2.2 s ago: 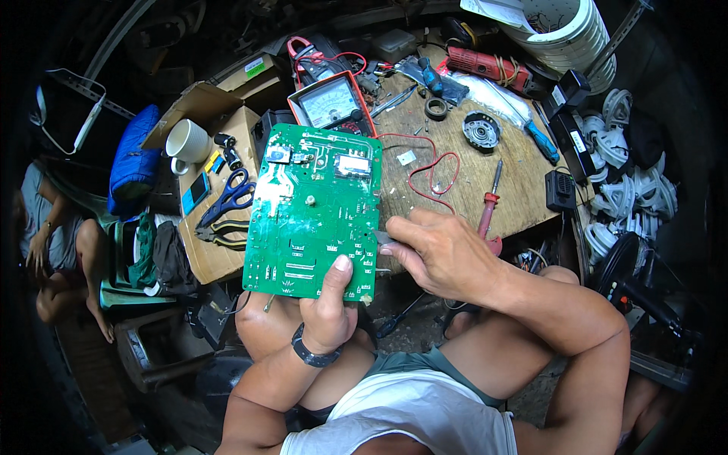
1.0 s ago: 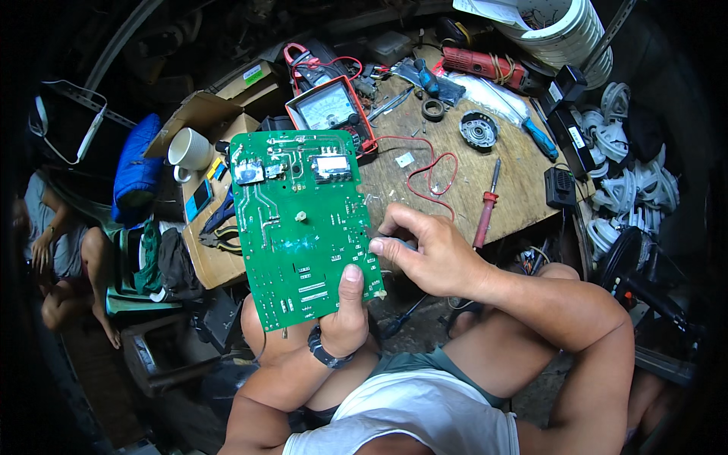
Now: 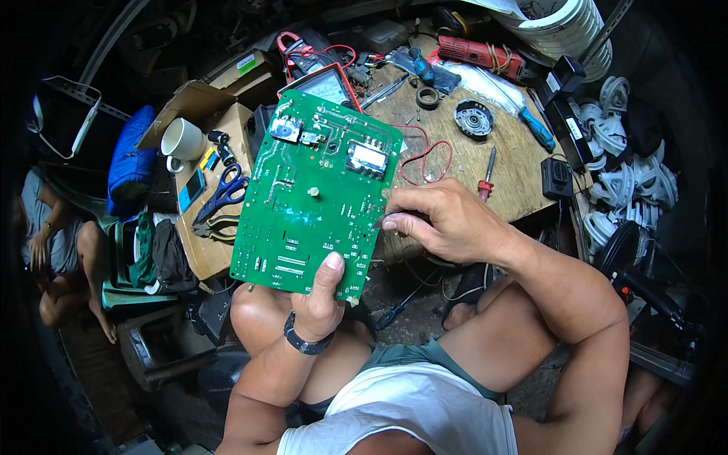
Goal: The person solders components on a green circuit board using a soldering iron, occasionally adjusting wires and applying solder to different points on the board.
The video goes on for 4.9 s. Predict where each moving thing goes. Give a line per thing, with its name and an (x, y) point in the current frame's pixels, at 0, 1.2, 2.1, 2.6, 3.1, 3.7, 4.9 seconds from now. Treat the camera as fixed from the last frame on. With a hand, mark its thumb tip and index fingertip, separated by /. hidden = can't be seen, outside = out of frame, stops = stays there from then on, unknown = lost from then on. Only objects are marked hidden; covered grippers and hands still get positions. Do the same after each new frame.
green circuit board: (316, 197) (325, 194) (341, 204) (343, 206) (341, 208) (309, 206) (301, 226)
red-handled utility knife: (409, 212) (446, 204) (410, 216) (451, 208) (458, 210) (418, 234) (409, 244)
left hand: (333, 257)/(335, 229) (335, 257)/(335, 227) (325, 243)/(339, 212) (323, 238)/(343, 209) (335, 248)/(343, 215) (342, 254)/(354, 233) (365, 280)/(370, 242)
right hand: (392, 225)/(390, 215) (399, 232)/(398, 216) (408, 230)/(403, 214) (412, 239)/(403, 223) (412, 241)/(408, 227) (402, 237)/(402, 222) (382, 243)/(392, 234)

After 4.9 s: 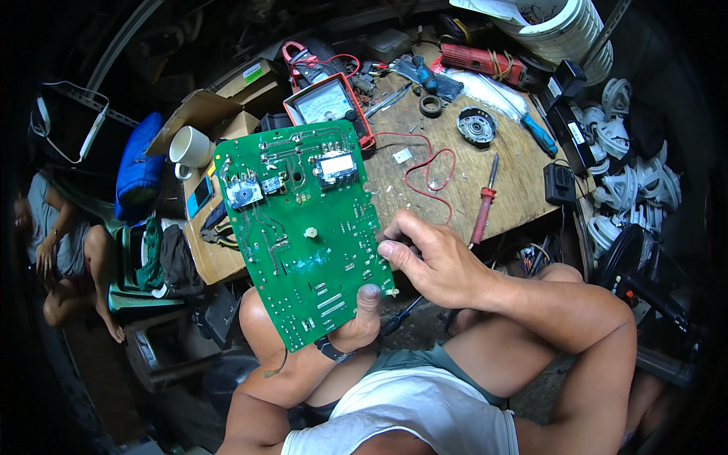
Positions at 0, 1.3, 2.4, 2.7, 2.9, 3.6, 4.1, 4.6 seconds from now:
green circuit board: (307, 233) (303, 220) (335, 219) (341, 220) (345, 222) (353, 229) stops
red-handled utility knife: (412, 250) (431, 272) (429, 270) (432, 270) (433, 270) (437, 205) stops
left hand: (368, 285)/(374, 248) (357, 271)/(361, 238) (320, 258)/(346, 218) (309, 250)/(349, 217) (307, 245)/(352, 217) (282, 235)/(350, 222) (278, 238)/(346, 221) (307, 311)/(361, 230)
right hand: (385, 249)/(396, 241) (409, 209)/(402, 220) (390, 225)/(392, 228) (388, 223)/(395, 228) (389, 224)/(394, 228) (408, 223)/(411, 188) (411, 215)/(415, 196) (412, 212)/(421, 199)

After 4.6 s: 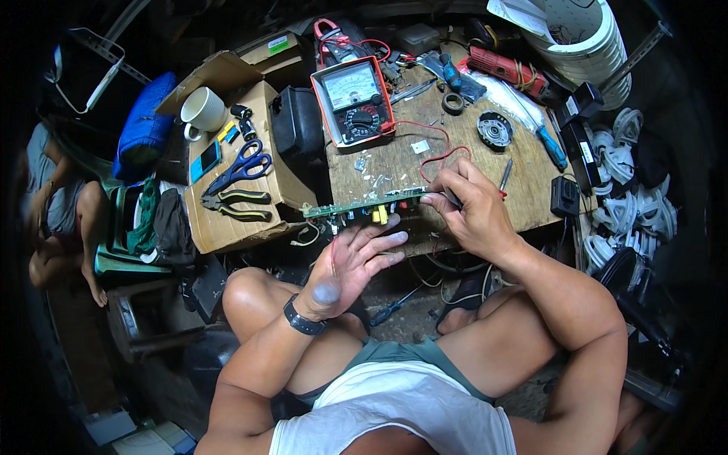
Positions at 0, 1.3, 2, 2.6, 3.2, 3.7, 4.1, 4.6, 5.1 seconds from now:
green circuit board: (366, 207) (357, 181) (375, 189) (389, 186) (387, 186) (363, 186) stops
red-handled utility knife: (453, 199) (416, 229) hidden hidden hidden (445, 258) (443, 237) (423, 201) (412, 195)
left hand: (320, 286)/(377, 212) (352, 185)/(303, 154) (362, 172)/(355, 149) (373, 167)/(370, 146) (373, 166)/(370, 149) (346, 160)/(351, 148) (332, 157)/(339, 144) (338, 153)/(350, 140) (331, 154)/(345, 142)
right hand: (430, 201)/(441, 189) (406, 228)/(414, 216) (385, 239)/(398, 231) (390, 236)/(404, 229) (387, 235)/(402, 228) (406, 230)/(409, 211) (418, 222)/(419, 201) (403, 163)/(417, 151) (460, 187)/(470, 161)

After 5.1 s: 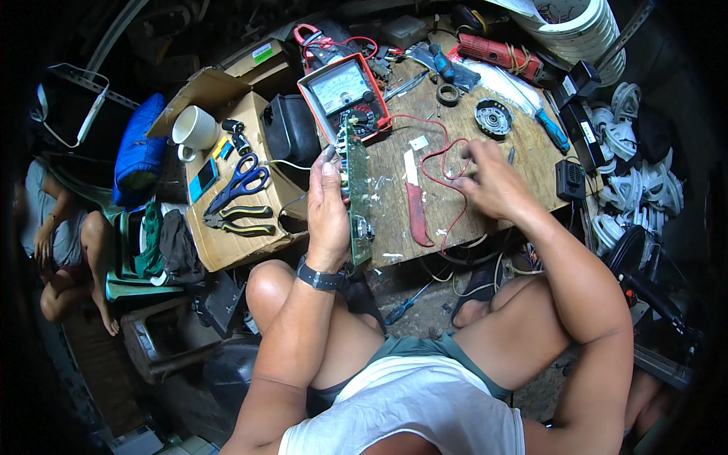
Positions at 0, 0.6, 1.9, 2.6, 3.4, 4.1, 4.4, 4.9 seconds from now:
red-handled soldering iron: (508, 171) (505, 192) (407, 217) (408, 222) (405, 220) (405, 224) stops
right hand: (462, 180)/(469, 153) (501, 195)/(520, 171) (408, 239)/(420, 225) (407, 242)/(416, 232) (405, 238)/(415, 229) (401, 244)/(412, 236) (403, 248)/(414, 240) (402, 248)/(414, 244)

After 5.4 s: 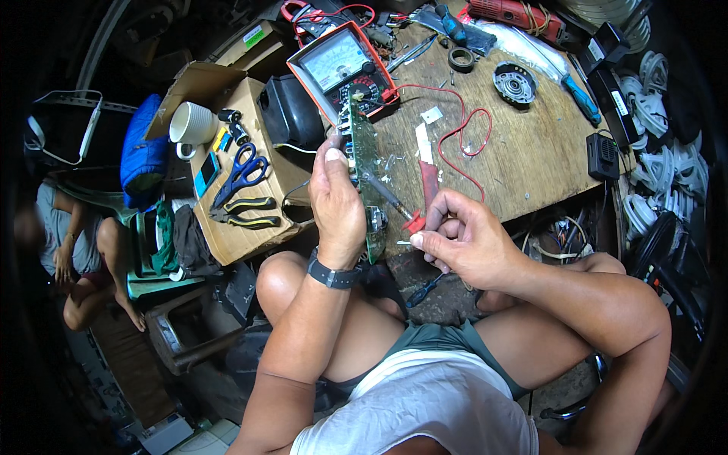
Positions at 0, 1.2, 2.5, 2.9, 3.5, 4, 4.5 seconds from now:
red-handled soldering iron: (416, 224) (425, 223) (429, 222) (427, 223) (429, 221) (430, 224) (464, 168)
right hand: (415, 239)/(429, 233) (425, 239)/(439, 231) (424, 236)/(442, 231) (423, 236)/(440, 230) (428, 233)/(442, 229) (428, 240)/(443, 232) (470, 171)/(476, 160)

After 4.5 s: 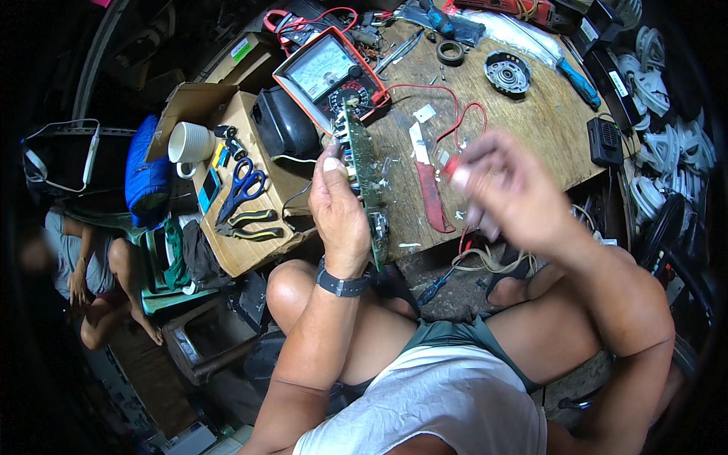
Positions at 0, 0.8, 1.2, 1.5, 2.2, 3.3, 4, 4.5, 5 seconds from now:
red-handled soldering iron: (455, 169) (449, 158) (453, 147) (457, 147) (461, 147) hidden (451, 134) (457, 115) (446, 120)
left hand: (329, 162)/(342, 144) (327, 161)/(340, 144) (343, 158)/(354, 139) (346, 158)/(351, 139) (351, 159)/(356, 140) (349, 160)/(351, 138) (351, 156)/(359, 139) (347, 156)/(357, 140) (345, 158)/(355, 141)
right hand: (461, 172)/(468, 160) (472, 159)/(462, 138) (477, 152)/(468, 131) (478, 154)/(470, 134) (482, 149)/(477, 131) unknown

